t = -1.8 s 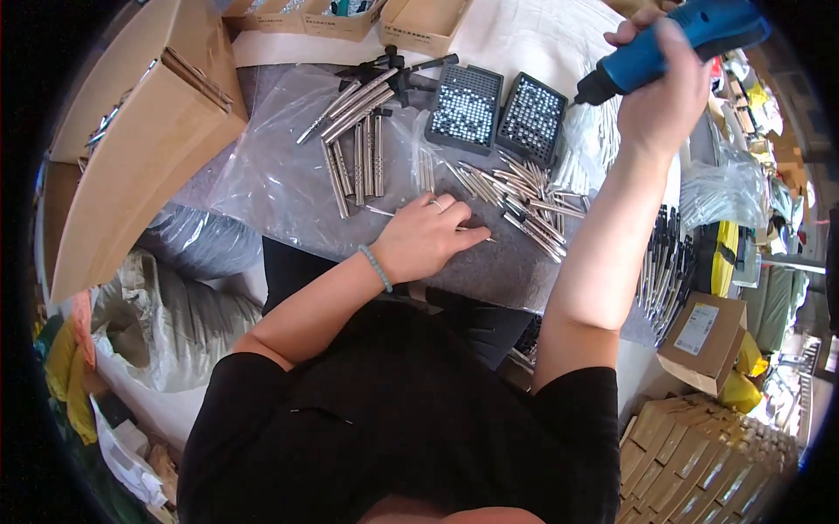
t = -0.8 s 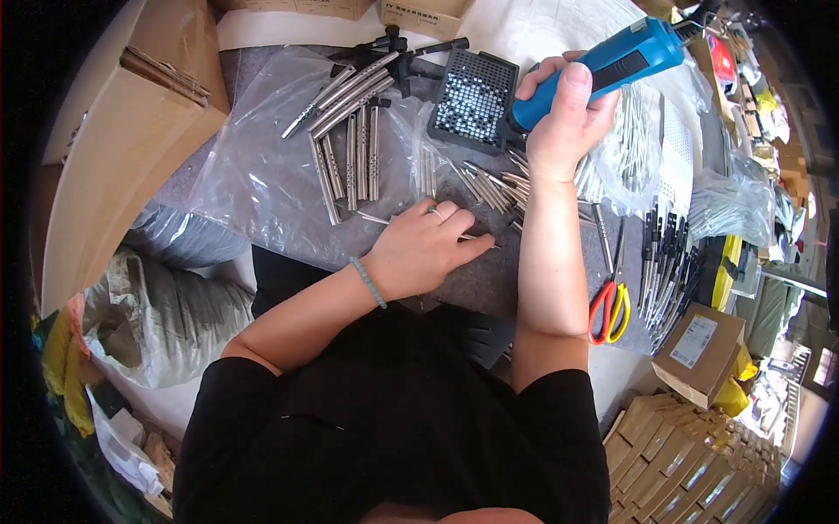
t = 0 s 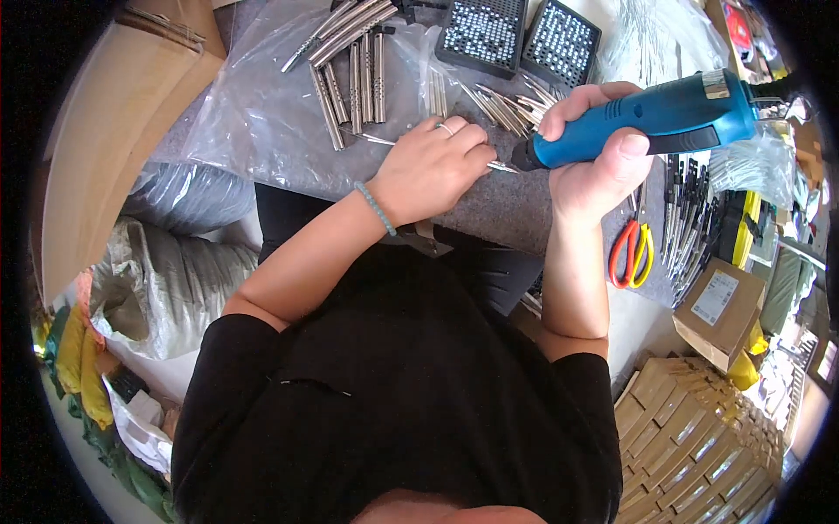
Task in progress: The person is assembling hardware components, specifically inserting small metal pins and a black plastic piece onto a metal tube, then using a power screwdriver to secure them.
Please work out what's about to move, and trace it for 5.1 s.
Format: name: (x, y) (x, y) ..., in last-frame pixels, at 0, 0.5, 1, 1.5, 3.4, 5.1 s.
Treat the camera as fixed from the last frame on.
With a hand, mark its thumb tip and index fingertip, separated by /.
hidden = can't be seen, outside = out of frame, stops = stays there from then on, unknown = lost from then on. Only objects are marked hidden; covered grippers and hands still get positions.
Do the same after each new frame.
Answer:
blue power screwdriver: (638, 123) (634, 122) (636, 127) (627, 120) (692, 69) (630, 103)
left hand: (481, 172)/(483, 160) (479, 173)/(485, 160) (480, 172)/(482, 162) (480, 173)/(482, 164) (482, 167)/(494, 149) (468, 157)/(480, 145)
right hand: (619, 134)/(605, 85) (610, 138)/(599, 83) (623, 149)/(600, 84) (603, 146)/(588, 85) (731, 86)/(671, 33) (626, 158)/(563, 60)

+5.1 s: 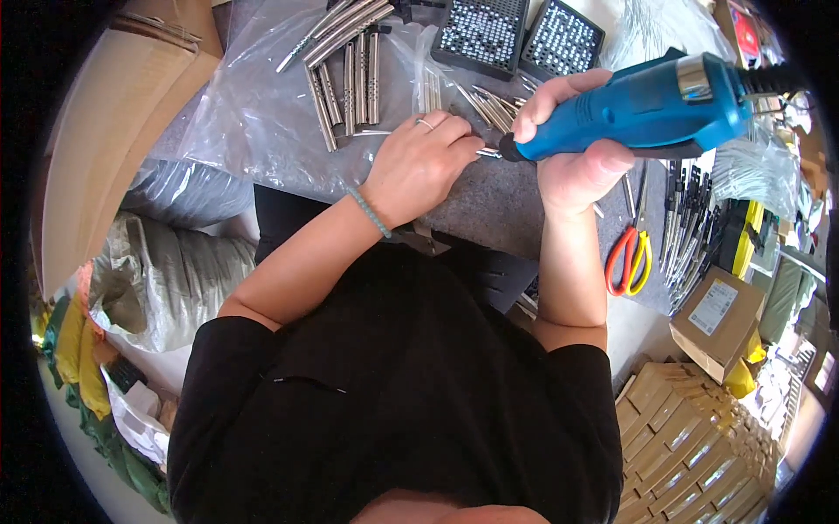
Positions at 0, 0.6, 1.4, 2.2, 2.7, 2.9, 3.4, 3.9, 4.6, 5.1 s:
blue power screwdriver: (629, 110) (717, 17) hidden hidden hidden hidden hidden hidden hidden hidden
metal tube with inner rod: (433, 141) (459, 151) (451, 98) (496, 148) (480, 189) (477, 189) (475, 177) (490, 162) (473, 155) (467, 155)
black plastic piece: hidden hidden (282, 17) (406, 69) (403, 84) (408, 98) (432, 114) (446, 103) (442, 93) (434, 97)
left hand: (463, 159)/(476, 147) (406, 109)/(419, 85) (271, 29)/(262, 17) (396, 103)/(425, 87) (402, 121)/(439, 96) (414, 129)/(443, 104) (446, 165)/(470, 146) (458, 137)/(473, 125) (443, 118)/(482, 126) (434, 122)/(476, 128)
right hand: (622, 168)/(561, 62) (711, 1)/outside (462, 121)/(465, 89) (484, 156)/(477, 147) (467, 191)/(460, 187) (463, 189)/(457, 186) (462, 189)/(462, 172) (477, 168)/(488, 151) (468, 165)/(468, 151) (458, 165)/(453, 149)

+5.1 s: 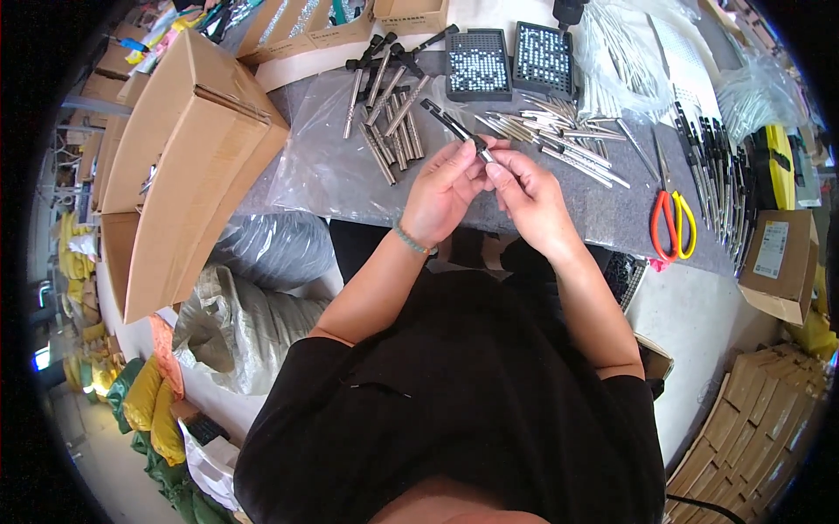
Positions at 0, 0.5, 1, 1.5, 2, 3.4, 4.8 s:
black plastic piece: (455, 126) (442, 128) (441, 131) (436, 127) (438, 122) hidden hidden
black plastic piece: hidden hidden hidden hidden hidden (414, 62) (447, 148)
left hand: (460, 144)/(494, 141) (459, 156)/(486, 147) (451, 151)/(480, 135) (449, 147)/(478, 132) (449, 140)/(480, 126) (398, 53)/(402, 52) (444, 166)/(455, 155)
right hand: (489, 172)/(484, 164) (479, 171)/(476, 158) (477, 169)/(485, 148) (482, 166)/(488, 139) (486, 170)/(491, 148) (490, 96)/(484, 77) (621, 72)/(631, 72)

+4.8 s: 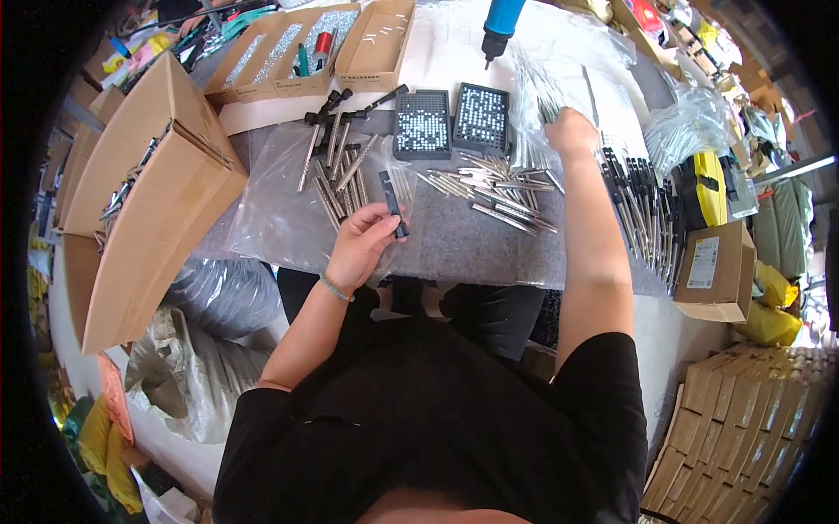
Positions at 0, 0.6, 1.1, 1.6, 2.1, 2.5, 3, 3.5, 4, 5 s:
black plastic piece: (392, 204) (389, 211) (428, 201) (398, 202) (393, 196) (397, 174) (382, 183) stops
long metal tube: (502, 217) (502, 217) (502, 217) (502, 217) (502, 217) (502, 217) (501, 222) (436, 205) (413, 211) (438, 211)
thin flat metal strip: (548, 115) (593, 88) (485, 175) (441, 188) (456, 187) (492, 211) (570, 204) (491, 222) (473, 235) hidden
left hand: (389, 220)/(399, 211) (388, 222)/(393, 216) (454, 195)/(464, 189) (434, 186)/(445, 183) (395, 183)/(426, 166) (405, 187)/(401, 157) (469, 216)/(476, 209) (404, 208)/(404, 193) (389, 203)/(395, 192) (403, 192)/(415, 187)
right hand: (553, 125)/(562, 124) (579, 98)/(575, 101) (504, 201)/(493, 202) (464, 211)/(462, 204) (473, 217)/(474, 213) (507, 237)/(509, 233) (579, 237)/(579, 231) (513, 251)/(518, 242) (499, 252)/(501, 245) (467, 238)/(478, 201)

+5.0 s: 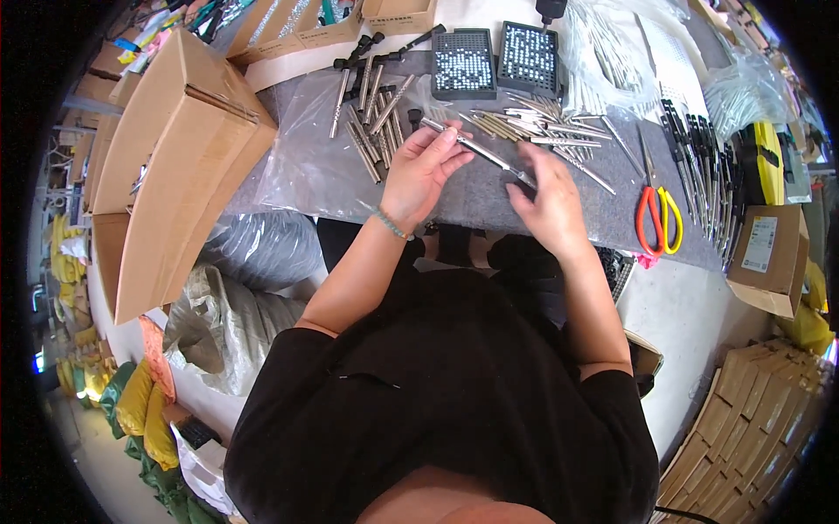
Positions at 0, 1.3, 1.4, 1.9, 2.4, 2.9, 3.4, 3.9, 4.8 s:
long metal tube: (477, 148) (478, 160) (481, 167) (460, 149) (463, 154) (466, 153) (488, 161) (473, 175) (467, 182)
thin flat metal strip: hidden hidden hidden (400, 124) (397, 133) (397, 133) (411, 136) (404, 150) hidden
left hand: (444, 133)/(456, 128) (405, 121)/(440, 107) (426, 127)/(462, 121) (433, 144)/(444, 133) (436, 148)/(445, 140) (439, 149)/(446, 138) (476, 186)/(472, 161) (478, 191)/(486, 176) (489, 196)/(492, 184)
right hand: (515, 184)/(527, 144) (499, 189)/(506, 177) (497, 189)/(505, 176) (509, 192)/(514, 172) (509, 188)/(513, 176) (507, 186)/(512, 175) (515, 191)/(521, 179) (508, 203)/(514, 184) (507, 200)/(512, 187)

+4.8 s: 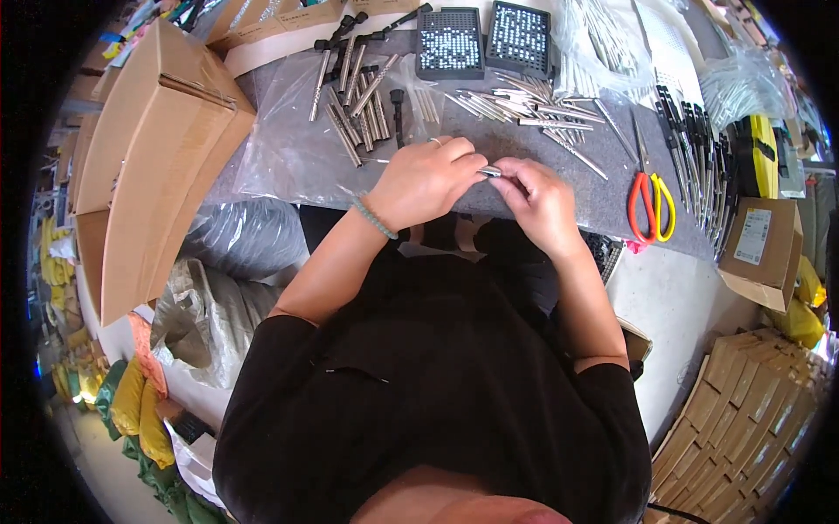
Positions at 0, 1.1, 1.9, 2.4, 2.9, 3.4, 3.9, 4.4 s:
long metal tube: (452, 164) (454, 154) (454, 156) (456, 155) (454, 153) (455, 149) (460, 149) (462, 158)
slim metal pin tool: hidden (459, 96) (527, 163) (521, 164) (512, 160) (514, 156) (525, 158) (480, 114)
left hand: (476, 179)/(480, 166) (483, 166)/(487, 154) (486, 166)/(500, 156) (485, 166)/(499, 153) (483, 161)/(495, 133) (488, 157)/(493, 139) (491, 158)/(503, 147) (486, 169)/(500, 158)
right hand: (495, 183)/(501, 170) (475, 96)/(473, 94) (535, 169)/(538, 161) (515, 167)/(518, 159) (499, 168)/(504, 152) (502, 165)/(507, 149) (516, 166)/(521, 143) outside

